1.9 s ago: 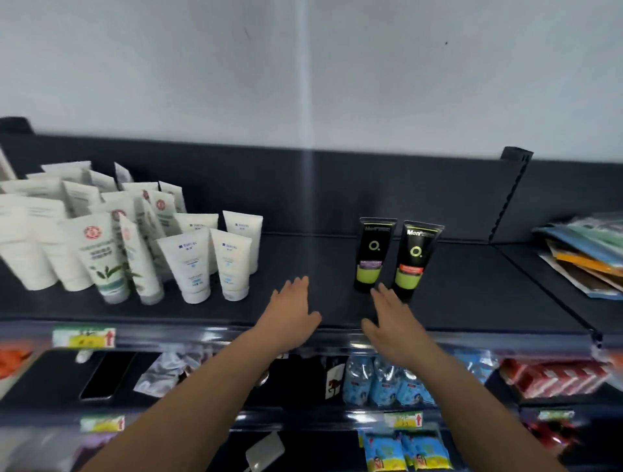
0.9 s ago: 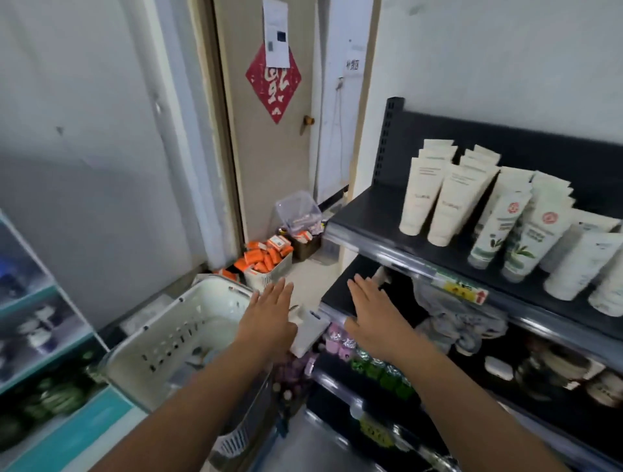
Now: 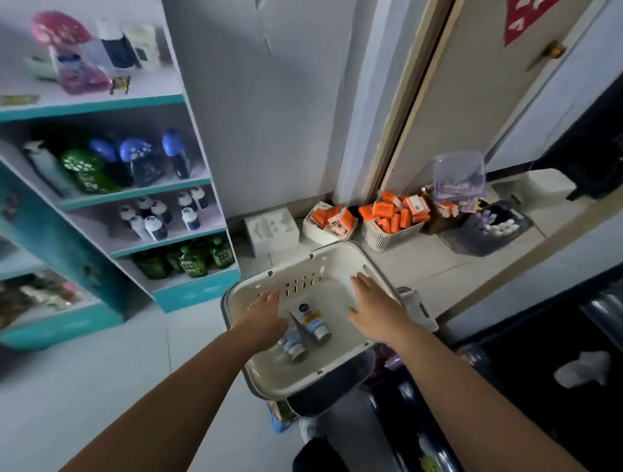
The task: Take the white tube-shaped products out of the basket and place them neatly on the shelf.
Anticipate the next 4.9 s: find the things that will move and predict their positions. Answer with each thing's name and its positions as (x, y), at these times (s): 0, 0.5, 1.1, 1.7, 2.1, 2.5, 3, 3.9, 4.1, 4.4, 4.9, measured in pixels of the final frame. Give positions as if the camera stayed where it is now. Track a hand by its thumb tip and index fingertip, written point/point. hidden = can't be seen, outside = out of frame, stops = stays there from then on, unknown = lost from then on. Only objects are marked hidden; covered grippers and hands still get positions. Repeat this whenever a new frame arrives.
Nivea Men tube: (292, 341) (288, 336) (286, 334) (279, 308) (282, 306) (347, 370) outside hidden hidden hidden hidden
Nivea Men tube: (312, 320) (310, 319) (307, 322) (308, 297) (321, 304) (400, 380) outside hidden hidden hidden hidden
left hand: (286, 319)/(281, 287) (285, 329)/(268, 323) (304, 334)/(266, 326) (287, 304)/(286, 300) (284, 303)/(290, 294) (355, 365)/(360, 342) outside unknown
right hand: (347, 304)/(353, 271) (318, 332)/(319, 322) (303, 335)/(314, 311) (307, 295)/(306, 290) (319, 306)/(318, 293) (397, 384)/(402, 364) outside unknown

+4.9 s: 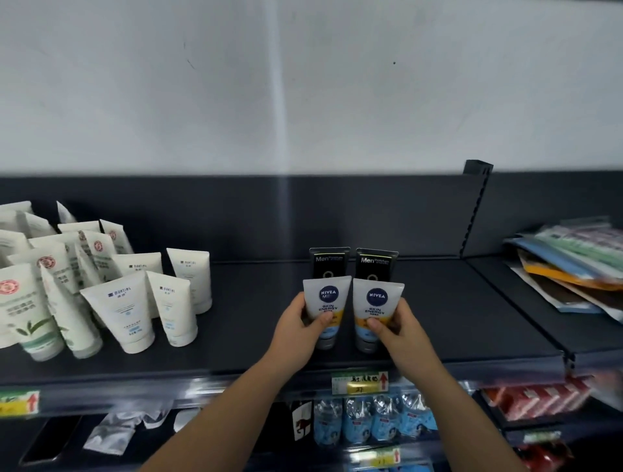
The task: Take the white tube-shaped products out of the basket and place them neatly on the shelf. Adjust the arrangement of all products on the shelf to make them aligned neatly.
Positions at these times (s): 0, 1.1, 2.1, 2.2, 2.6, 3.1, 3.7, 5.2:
Nivea Men tube: (327, 309) (253, 345) hidden hidden hidden hidden hidden hidden
Nivea Men tube: (373, 312) (289, 357) hidden hidden hidden hidden hidden hidden
white Floral tube: outside outside outside outside (3, 298) outside outside outside
left hand: (331, 315)/(326, 295) outside outside outside outside outside outside outside
right hand: (367, 322)/(372, 299) (68, 387)/(96, 323) outside outside outside outside outside outside

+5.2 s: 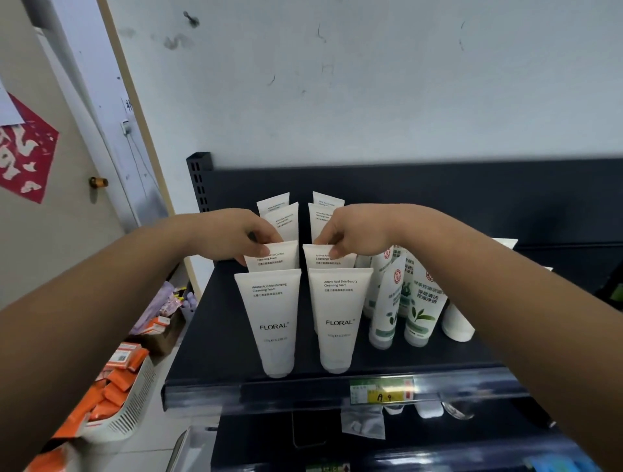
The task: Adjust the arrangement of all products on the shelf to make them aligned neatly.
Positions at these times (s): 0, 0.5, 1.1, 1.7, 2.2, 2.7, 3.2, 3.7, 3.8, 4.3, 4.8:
white Floral tube: (283, 219) (283, 219) (280, 226) (281, 236) (277, 241) (278, 240) (270, 243) stops
white Floral tube: (322, 219) (322, 219) (326, 226) (321, 235) (323, 240) stops
white Floral tube: (274, 202) (274, 202) (274, 202) (274, 202) (274, 202) (274, 202) (275, 215) (277, 223) stops
white Floral tube: (328, 200) (328, 200) (328, 200) (328, 200) (328, 200) (328, 200) (327, 214) (324, 221) stops
left hand: (268, 250)/(284, 252) (268, 257)/(285, 260) (280, 205)/(280, 200) (273, 231)/(286, 228) (265, 245)/(280, 246) (265, 245)/(280, 245) (274, 197)/(267, 186) (268, 216)/(278, 212) (266, 220)/(278, 217) (266, 233)/(279, 233) (272, 233)/(277, 232)
right hand: (330, 253)/(313, 256) (331, 256)/(311, 259) (332, 202)/(326, 194) (329, 222)/(314, 219) (335, 231)/(316, 232) (334, 230)/(314, 234) (333, 200)/(343, 202) (338, 208)/(332, 212) (336, 211)/(329, 218) (341, 219)/(335, 228) (342, 210)/(323, 203)

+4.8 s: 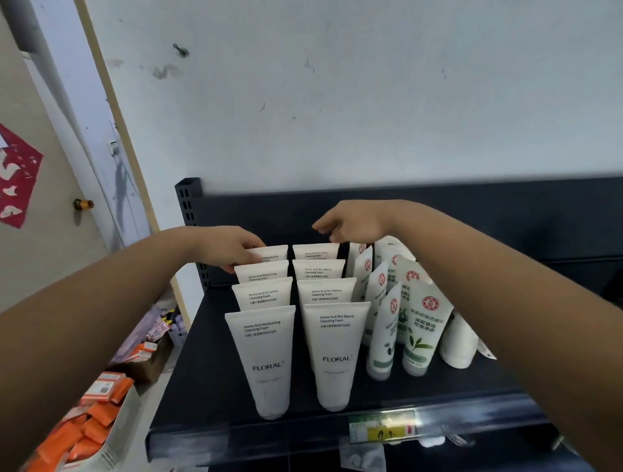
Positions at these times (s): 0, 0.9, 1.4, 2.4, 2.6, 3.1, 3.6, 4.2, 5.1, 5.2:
white tube with green leaf print: (385, 332) (385, 330) (398, 351) stops
white tube with green leaf print: (424, 329) (426, 329) (454, 348) (450, 352) stops
white tube with green leaf print: (377, 287) (377, 287) (377, 287) (377, 287) (377, 287) (378, 286) (391, 295) stops
white tube with green leaf print: hidden hidden hidden (432, 283) (432, 283) (421, 283) (438, 293) (450, 295) stops
white tube with green leaf print: hidden hidden hidden (448, 266) (448, 266) (448, 266) (448, 266) (448, 266) (410, 265) (405, 264)
left hand: (265, 261)/(269, 259) (399, 305)/(381, 297) (408, 319)/(393, 308) (435, 321)/(421, 303) (405, 263)/(391, 254) (383, 281)/(379, 263) (396, 297)/(394, 287) (399, 299)/(395, 289) (372, 263)/(353, 254) (368, 268)/(355, 258)
right hand: (335, 236)/(316, 229) (427, 296)/(429, 295) (445, 314)/(469, 316) (449, 314)/(438, 312) (433, 252)/(426, 252) (425, 270)/(407, 265) (436, 286)/(422, 291) (446, 293)/(429, 296) (403, 256)/(398, 244) (403, 259)/(393, 250)

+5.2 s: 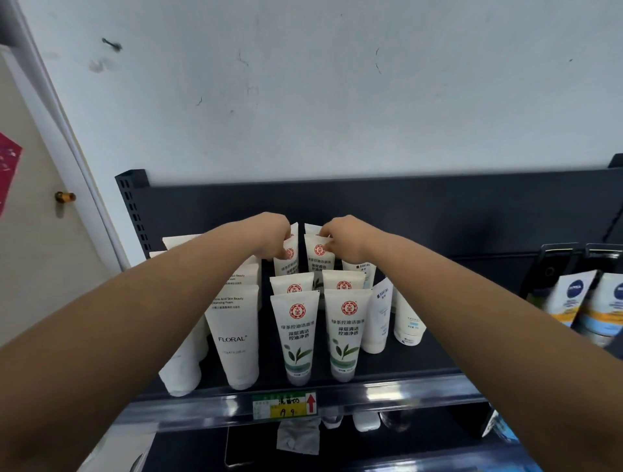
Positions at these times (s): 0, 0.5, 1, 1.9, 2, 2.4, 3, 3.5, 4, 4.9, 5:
white tube with green leaf print: (286, 256) (294, 264) (299, 267) (292, 266) stops
white tube with green leaf print: (319, 253) (331, 263) (336, 265) stops
white tube with green leaf print: (294, 230) (294, 230) (294, 230) (288, 244) (290, 243) (298, 250) (297, 254) (298, 255) (297, 252) stops
white tube with green leaf print: (313, 229) (313, 229) (313, 229) (318, 241) (318, 241) (329, 248) (329, 251) (329, 251) (333, 251) stops
left hand: (289, 257)/(281, 247) (293, 269)/(301, 259) (294, 272)/(304, 265) (290, 239)/(292, 215) (288, 239)/(298, 220) (292, 250)/(314, 242) (286, 254)/(303, 257) (290, 258)/(302, 259) (292, 249)/(301, 254) (291, 254)/(298, 255) (294, 254)/(299, 255)
right hand: (324, 248)/(320, 240) (339, 258)/(323, 257) (339, 269)/(327, 269) (324, 236)/(321, 222) (327, 238)/(321, 231) (338, 246)/(329, 244) (338, 254)/(331, 258) (341, 253)/(332, 258) (344, 252)/(335, 255) (348, 236)/(338, 236) (356, 233)/(346, 233)

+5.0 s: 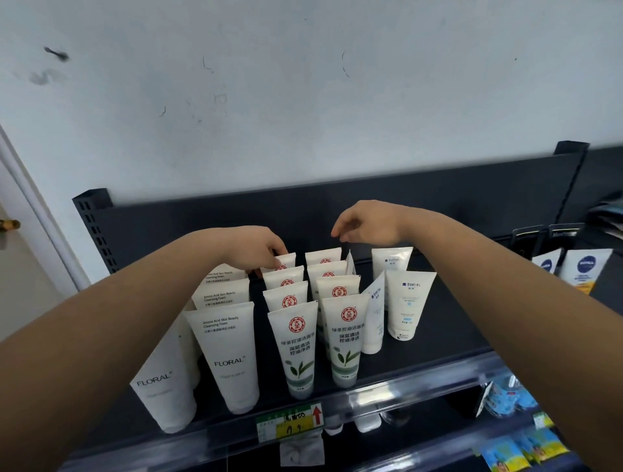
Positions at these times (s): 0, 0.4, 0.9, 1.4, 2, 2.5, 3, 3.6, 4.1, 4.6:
short white tube with blue logo: (373, 314) (373, 314) (371, 315) (400, 325) (406, 331) stops
short white tube with blue logo: (407, 304) (407, 304) (420, 304) (462, 311) (465, 321) (459, 320) stops
short white tube with blue logo: (350, 264) (350, 264) (350, 264) (350, 264) (350, 264) (350, 264) (357, 280) (389, 284) stops
short white tube with blue logo: (390, 260) (390, 260) (390, 260) (390, 260) (390, 260) (390, 260) (394, 272) (439, 275) stops
left hand: (283, 264)/(288, 264) (323, 232)/(323, 227) (389, 294)/(375, 272) (410, 301)/(404, 290) (418, 310)/(424, 301) (374, 240)/(369, 236) (359, 261)/(353, 254) (396, 270)/(395, 268) (401, 278)/(399, 276) (423, 263)/(415, 256)
right hand: (344, 235)/(332, 237) (387, 242)/(377, 243) (416, 273)/(404, 272) (453, 277)/(438, 280) (462, 286)/(445, 289) (429, 247)/(414, 242) (405, 250)/(390, 251) (449, 260)/(430, 265) (451, 265)/(433, 271) (454, 257)/(433, 252)

